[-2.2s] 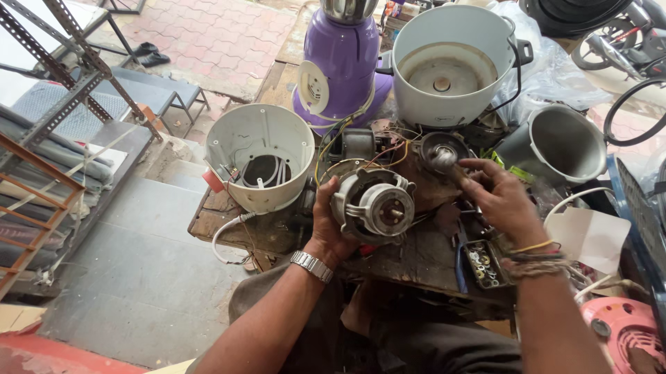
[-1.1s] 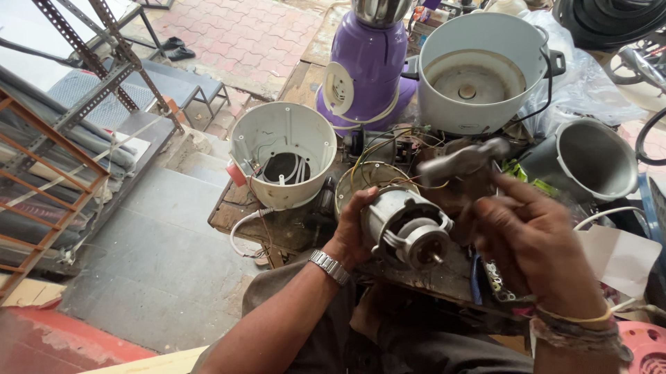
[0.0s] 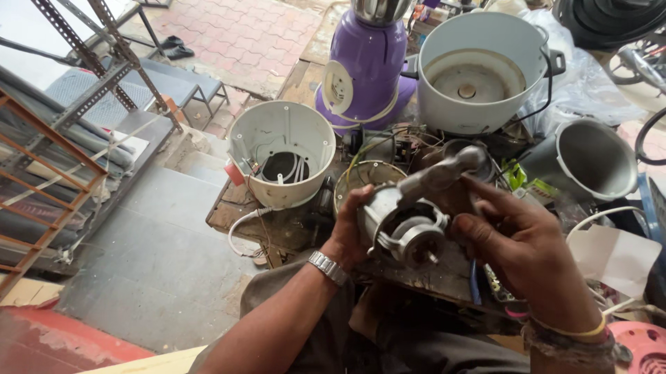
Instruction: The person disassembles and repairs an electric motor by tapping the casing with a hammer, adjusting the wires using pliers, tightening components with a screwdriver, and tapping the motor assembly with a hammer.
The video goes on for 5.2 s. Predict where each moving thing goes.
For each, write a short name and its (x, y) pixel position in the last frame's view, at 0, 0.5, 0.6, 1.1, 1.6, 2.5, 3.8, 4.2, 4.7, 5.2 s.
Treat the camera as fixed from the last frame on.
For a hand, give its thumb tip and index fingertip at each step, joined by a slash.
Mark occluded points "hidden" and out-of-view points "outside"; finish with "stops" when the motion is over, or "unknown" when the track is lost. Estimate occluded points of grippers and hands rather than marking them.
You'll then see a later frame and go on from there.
silver electric motor with wires: (402, 228) (384, 210) (384, 211) (381, 206) (391, 205) (409, 220) (398, 213) (396, 213) (399, 211) (413, 201)
ball-peen hammer with wooden handle: (456, 197) (453, 227) (472, 222) (471, 219) (441, 252) (421, 286) stops
left hand: (366, 185)/(398, 185) (350, 176)/(393, 175) (346, 176)/(390, 172) (344, 175)/(386, 171) (349, 177)/(377, 170) (376, 193)/(375, 180) (359, 184)/(388, 184) (363, 185)/(391, 187) (364, 184)/(392, 186) (380, 191)/(373, 185)
right hand: (466, 226)/(461, 189) (456, 258)/(462, 226) (458, 263)/(469, 228) (472, 250)/(483, 216) (455, 282)/(442, 254) (418, 253)/(445, 208) (412, 249)/(473, 194) (405, 243)/(436, 193) (414, 237)/(434, 197) (462, 211)/(459, 189)

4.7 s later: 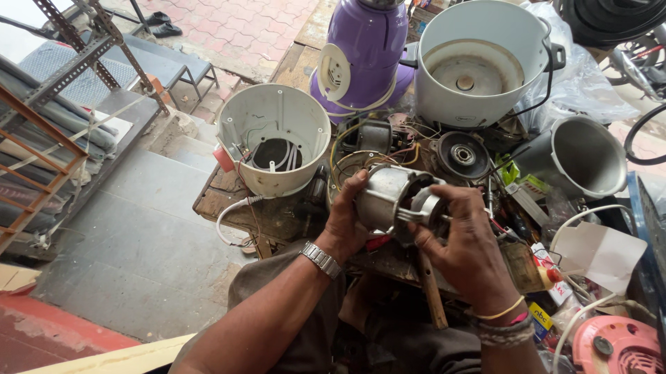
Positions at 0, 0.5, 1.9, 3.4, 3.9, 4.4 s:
silver electric motor with wires: (398, 202) (410, 191) (418, 195) (420, 204) (420, 190) (413, 198)
left hand: (361, 172)/(390, 175) (378, 180)/(369, 173) (362, 175)/(372, 175) (363, 176)/(376, 175) (370, 176)/(375, 173) (405, 189)/(388, 149)
right hand: (413, 229)/(435, 188) (459, 202)/(457, 180) (478, 203)/(472, 203) (454, 226)/(459, 193) (458, 219)/(460, 197) (417, 245)/(435, 222)

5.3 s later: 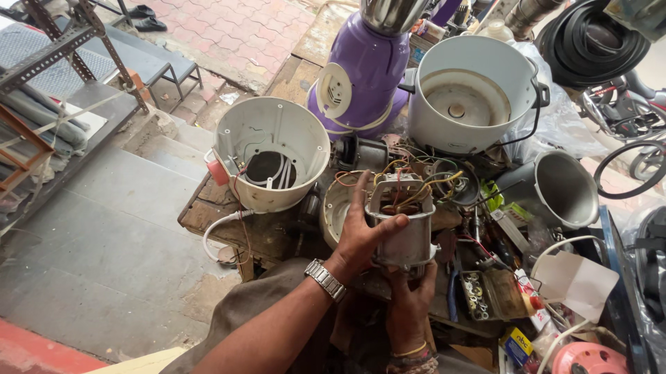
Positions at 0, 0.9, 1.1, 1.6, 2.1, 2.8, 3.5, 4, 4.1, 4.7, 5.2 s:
silver electric motor with wires: (402, 223) (392, 224) (389, 218) (392, 224) (391, 225) (393, 229) (379, 214) (384, 220) stops
ball-peen hammer with wooden handle: (445, 335) (445, 335) (445, 335) (445, 335) (445, 335) (445, 335) (445, 335) (447, 304) (443, 306) (427, 311) (444, 309)
left hand: (403, 222)/(370, 169) (388, 211)/(356, 171) (382, 206)/(352, 173) (393, 214)/(355, 171) (396, 220)/(359, 173) (396, 220)/(362, 174) (379, 199)/(350, 164) (382, 207)/(354, 171) stops
right hand: (397, 264)/(412, 247) (373, 264)/(422, 251) (372, 268)/(424, 249) (390, 269)/(424, 249) (386, 269)/(414, 251) (416, 275)/(431, 270) (435, 292)/(450, 284) (414, 285)/(431, 277) (413, 285)/(431, 273) (419, 266)/(420, 252) (423, 268)/(419, 243)

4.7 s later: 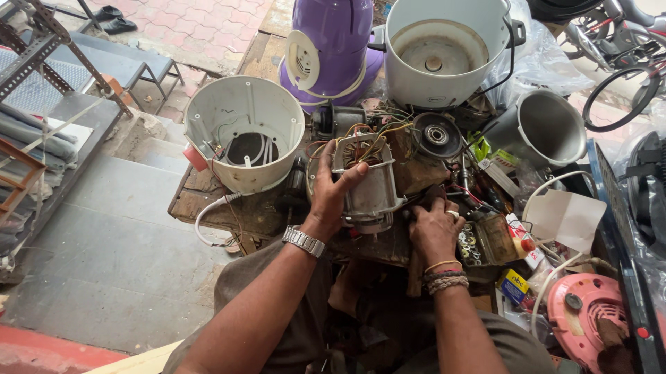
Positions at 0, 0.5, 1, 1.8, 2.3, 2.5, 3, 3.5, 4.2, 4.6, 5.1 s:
silver electric motor with wires: (367, 184) (367, 184) (367, 183) (368, 190) (371, 189) (373, 191) (372, 190) (374, 189) (379, 197) stops
ball-peen hammer with wooden handle: (417, 262) (438, 252) stops
long thin metal bolt: hidden hidden hidden hidden (417, 191) (421, 184) (422, 182) (431, 159) (413, 180) stops
left hand: (360, 169)/(335, 142) (360, 169)/(336, 142) (359, 168)/(336, 141) (367, 176)/(344, 143) (366, 175)/(345, 143) (370, 177)/(347, 143) (369, 175)/(347, 142) (372, 180)/(350, 145) (380, 188)/(357, 146) (383, 192)/(361, 144) (383, 193)/(361, 144)
right hand: (415, 225)/(414, 212) (418, 227)/(411, 203) (423, 210)/(421, 202) (408, 215)/(415, 210) (427, 189)/(421, 180) (435, 184)/(425, 177) (439, 179)/(429, 172) (445, 162)/(443, 152) (424, 174)/(433, 168) (427, 176)/(439, 169) (425, 177)/(439, 169)

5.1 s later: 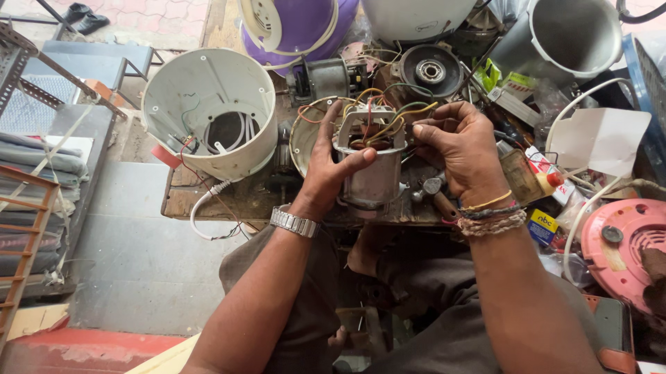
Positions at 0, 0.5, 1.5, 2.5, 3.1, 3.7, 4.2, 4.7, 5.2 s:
left hand: (369, 155)/(341, 101) (370, 155)/(339, 102) (373, 155)/(340, 101) (378, 160)/(341, 98) (381, 165)/(343, 95) (366, 143)/(345, 100) (359, 141)/(348, 100) (355, 142)/(357, 106) (372, 152)/(350, 103)
right hand: (419, 125)/(435, 112) (423, 130)/(427, 113) (424, 127)/(418, 120) (422, 129)/(415, 123) (422, 131)/(417, 127) (420, 125)/(413, 122) (416, 126)/(412, 123) (415, 127)/(410, 124) (415, 126)/(410, 117)

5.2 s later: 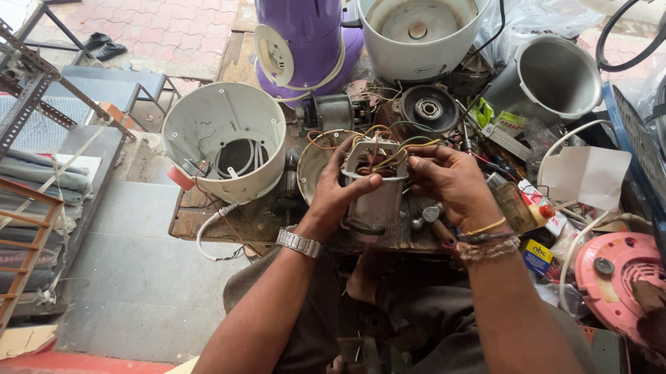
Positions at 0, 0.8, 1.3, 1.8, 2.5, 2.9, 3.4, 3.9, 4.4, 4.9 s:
silver electric motor with wires: (375, 189) (371, 187) (372, 186) (379, 191) (379, 192) (379, 192) (378, 189) (357, 172) (358, 173) (364, 180)
left hand: (377, 182)/(356, 136) (375, 183)/(355, 135) (371, 182)/(349, 135) (381, 192)/(353, 135) (380, 193)/(355, 132) (381, 194)/(355, 132) (377, 189)/(358, 131) (338, 157)/(334, 133) (343, 160)/(336, 134) (353, 173)/(343, 136)
right hand: (416, 159)/(412, 151) (375, 190)/(395, 142) (381, 211)/(377, 153) (421, 168)/(415, 156) (423, 168)/(421, 164) (422, 168)/(416, 162) (452, 173)/(449, 166) (431, 198)/(434, 187) (379, 231)/(377, 232) (383, 229)/(377, 245)

